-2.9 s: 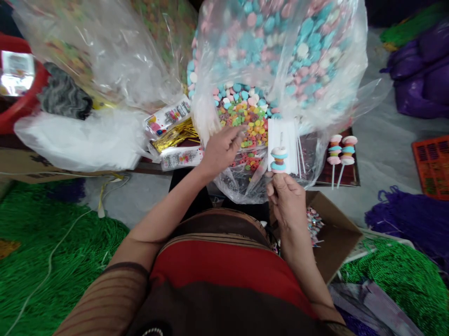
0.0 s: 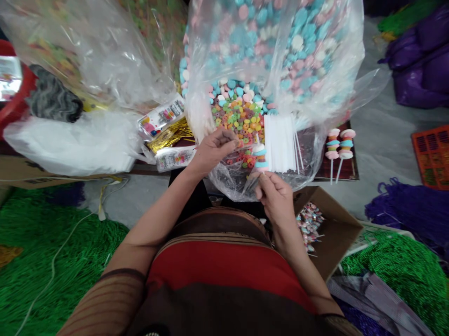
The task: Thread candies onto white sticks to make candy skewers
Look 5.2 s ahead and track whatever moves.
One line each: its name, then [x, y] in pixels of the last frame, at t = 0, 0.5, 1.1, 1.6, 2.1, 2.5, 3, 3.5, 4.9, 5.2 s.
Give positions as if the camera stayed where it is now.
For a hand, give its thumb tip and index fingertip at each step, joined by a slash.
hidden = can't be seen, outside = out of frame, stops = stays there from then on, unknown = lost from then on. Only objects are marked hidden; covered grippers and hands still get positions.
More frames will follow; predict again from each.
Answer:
candy skewer on a white stick: [260, 158] [271, 159] [249, 167] [251, 167] [264, 162] [265, 161] [252, 161] [251, 164] [253, 163] [265, 159]
blue and white macaron candy: [259, 150] [271, 152] [246, 160] [249, 161] [264, 156] [264, 155] [250, 155] [249, 158] [253, 157] [265, 154]
orange gummy ring: [234, 141] [240, 150] [241, 147] [246, 154] [264, 149] [264, 149] [249, 149] [247, 154] hidden [264, 148]
left hand: [239, 142]/[234, 141] [243, 151]/[238, 151] [245, 147]/[233, 146] [244, 157]/[248, 156] [235, 133]/[232, 135] [233, 131]/[232, 130] [249, 137]/[241, 133] [243, 142]/[243, 138] [253, 139]/[262, 151] [230, 100]/[239, 95]
right hand: [260, 172]/[250, 176] [269, 173]/[259, 178] [250, 181]/[242, 186] [252, 179]/[244, 185] [262, 174]/[254, 180] [263, 175]/[254, 180] [253, 175]/[244, 180] [253, 177]/[244, 182] [254, 170]/[249, 181] [268, 170]/[261, 180]

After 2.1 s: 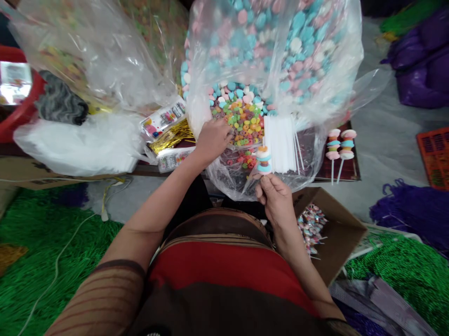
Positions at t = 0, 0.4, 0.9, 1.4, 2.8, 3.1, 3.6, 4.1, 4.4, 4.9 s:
candy skewer on a white stick: [264, 161] [264, 161] [251, 161] [251, 164] [252, 163] [264, 159] [271, 157] [273, 157] [269, 156] [272, 130]
blue and white macaron candy: [264, 156] [264, 155] [250, 155] [249, 158] [252, 157] [264, 154] [271, 153] [272, 153] [269, 151] [273, 123]
orange gummy ring: [263, 149] [263, 149] [248, 150] [247, 154] hidden [263, 147] [271, 147] [273, 148] [268, 145] [273, 114]
left hand: [235, 134]/[232, 136] [233, 131]/[232, 131] [249, 137]/[240, 134] [243, 143]/[242, 139] [251, 139]/[261, 151] [230, 101]/[238, 97] [226, 89]/[231, 84] [234, 94]/[234, 94] [228, 99]/[232, 96] [224, 112]/[226, 109]
right hand: [261, 173]/[254, 180] [262, 174]/[254, 180] [253, 175]/[243, 180] [253, 177]/[244, 182] [253, 170]/[249, 180] [267, 169]/[261, 180] [274, 168]/[266, 177] [276, 167]/[267, 176] [275, 168]/[266, 176] [268, 146]/[264, 150]

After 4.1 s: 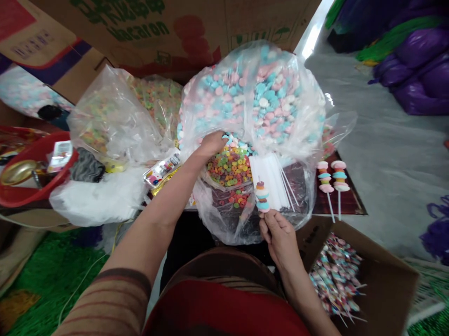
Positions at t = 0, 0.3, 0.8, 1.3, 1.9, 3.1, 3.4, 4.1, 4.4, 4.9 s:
candy skewer on a white stick: [262, 198] [256, 200] [243, 183] [230, 178] [217, 174] [221, 211] [222, 210] [216, 208] [221, 203] [236, 205]
blue and white macaron candy: [261, 194] [255, 195] [243, 177] [229, 172] [216, 167] [219, 205] [219, 205] [215, 204] [220, 201] [235, 204]
orange gummy ring: [260, 189] [255, 187] [250, 164] hidden hidden [228, 191] [227, 190] hidden hidden hidden
blue macaron candy: hidden hidden [217, 160] [215, 174] [218, 184] [213, 184] [214, 187] [213, 190] [216, 187] [227, 192]
left hand: [225, 139]/[226, 138] [220, 145]/[224, 141] [214, 159]/[216, 156] [222, 171]/[217, 168] [224, 173]/[223, 172] [221, 172]/[221, 174] [222, 176]/[222, 176] [221, 183]/[222, 179] [217, 182]/[217, 176] [221, 189]/[226, 174]
right hand: [265, 210]/[260, 217] [262, 211]/[258, 218] [249, 193]/[250, 193] unknown

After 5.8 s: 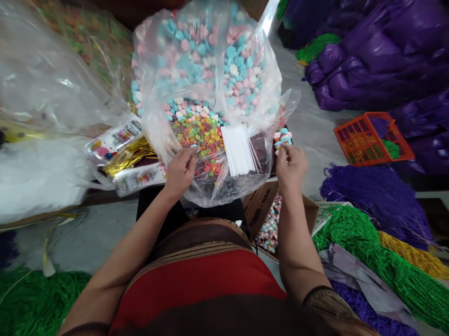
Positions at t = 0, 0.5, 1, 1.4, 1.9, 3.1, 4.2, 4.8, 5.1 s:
white stick: hidden hidden [237, 174] [214, 169] [217, 172] [241, 173] [241, 175] [231, 155] [226, 158]
blue and white macaron candy: hidden hidden hidden hidden hidden [183, 130] [179, 112] [213, 158] [209, 159]
left hand: [194, 156]/[198, 149] [195, 159]/[201, 152] [201, 157]/[206, 152] [206, 160]/[208, 158] [202, 158]/[197, 164] [181, 132]/[184, 126] [181, 118]/[180, 112] [213, 160]/[212, 154] [211, 160]/[211, 157]
right hand: [278, 149]/[273, 146] [256, 147]/[251, 148] [235, 169]/[237, 176] [217, 180]/[222, 187] [238, 180]/[230, 179] [238, 172]/[233, 174] [237, 174]/[230, 174] [213, 159]/[213, 158] [211, 158]/[212, 156]

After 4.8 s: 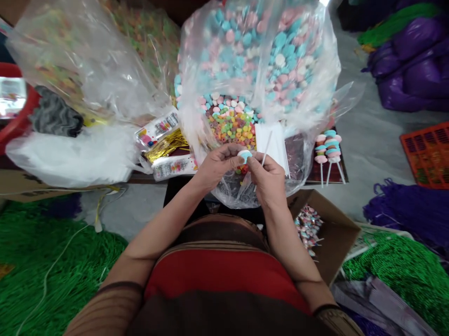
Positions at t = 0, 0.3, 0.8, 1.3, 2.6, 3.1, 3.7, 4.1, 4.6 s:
white stick: [265, 154] [259, 157] [245, 171] [247, 175] [278, 161] [270, 160] [247, 165] stops
blue and white macaron candy: [245, 155] [241, 155] [237, 152] [241, 159] [279, 167] [271, 168] [250, 171] [248, 172] [246, 173]
green gummy ring: hidden hidden hidden hidden hidden hidden [232, 137] [236, 141] [237, 144]
left hand: [247, 158]/[244, 151] [243, 157]/[242, 154] [238, 152]/[236, 150] [242, 162]/[242, 158] [239, 154]/[240, 156] [242, 145]/[239, 147] [236, 134]/[230, 140] [238, 139]/[235, 145] [236, 141]/[236, 147]
right hand: [245, 156]/[244, 155] [244, 155]/[243, 152] [243, 182]/[232, 177] [245, 184]/[238, 187] [273, 169]/[266, 176] [266, 172]/[259, 180] [246, 177]/[241, 184] stops

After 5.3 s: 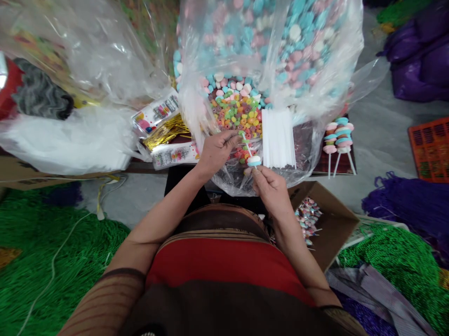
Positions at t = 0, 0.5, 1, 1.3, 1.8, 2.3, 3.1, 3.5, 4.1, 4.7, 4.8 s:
white stick: [251, 155] [277, 150] [276, 152] [268, 153] [261, 154] [254, 158] [253, 161] [256, 156] [263, 153] [257, 158] [256, 158]
blue and white macaron candy: [255, 161] [279, 157] [277, 161] [269, 160] [263, 162] [257, 164] [257, 168] [260, 162] [266, 161] [259, 164] [259, 164]
green gummy ring: [242, 134] [274, 134] [274, 138] [265, 139] [257, 142] [250, 148] [248, 152] [252, 146] [260, 141] [254, 148] [253, 148]
left hand: [242, 133]/[242, 137] [244, 154]/[244, 152] [235, 129]/[236, 130] [233, 139]/[236, 139] [238, 140]/[239, 139] [242, 141]/[240, 137] [242, 139]/[243, 142] [249, 130]/[245, 140] unknown
right hand: [250, 168]/[244, 176] [275, 163]/[264, 170] [274, 167]/[263, 172] [267, 166]/[256, 173] [259, 169]/[251, 175] [254, 171]/[248, 178] [257, 174]/[250, 185] [258, 168]/[251, 178] [264, 165]/[255, 174] [258, 170]/[249, 178] [257, 170]/[248, 178]

